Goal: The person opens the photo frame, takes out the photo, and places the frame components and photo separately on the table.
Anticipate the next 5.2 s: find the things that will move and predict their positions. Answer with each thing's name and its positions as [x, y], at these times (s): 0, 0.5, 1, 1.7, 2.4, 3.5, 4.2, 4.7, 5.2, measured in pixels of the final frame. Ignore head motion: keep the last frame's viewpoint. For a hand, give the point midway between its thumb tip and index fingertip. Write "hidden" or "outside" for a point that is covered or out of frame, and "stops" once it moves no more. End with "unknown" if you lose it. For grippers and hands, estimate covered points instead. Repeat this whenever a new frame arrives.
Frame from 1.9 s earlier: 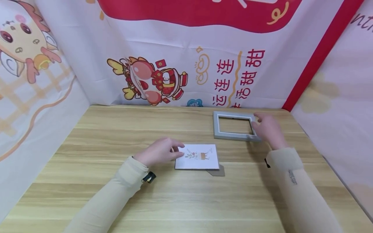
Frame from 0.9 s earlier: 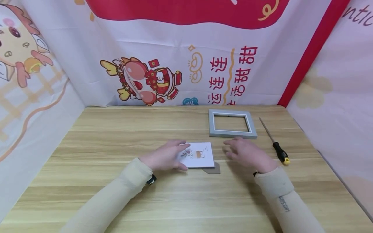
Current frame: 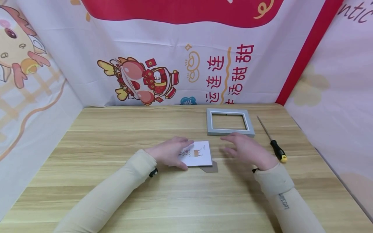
white photo card with deer drawing: [194, 154] [194, 154] [194, 154] [194, 154] [194, 154] [194, 154] [191, 158] stops
clear glass pane: [191, 152] [183, 136] [157, 123] [149, 123] [149, 124] hidden hidden hidden hidden
left hand: [189, 154] [177, 137] [150, 124] [143, 125] [142, 125] [151, 136] [157, 162] [158, 166] [157, 166]
right hand: [220, 143] [221, 142] [221, 142] [221, 143] [218, 144] [191, 152] unknown

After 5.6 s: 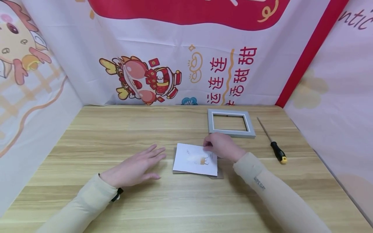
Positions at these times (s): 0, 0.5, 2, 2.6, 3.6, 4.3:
white photo card with deer drawing: [196, 160] [194, 125] [186, 126] stops
brown backing board with stand: [195, 173] [195, 173] [195, 173] [196, 159] [206, 160] [207, 147]
right hand: [201, 148] [200, 117] [195, 126] [207, 127] [229, 136] [236, 132]

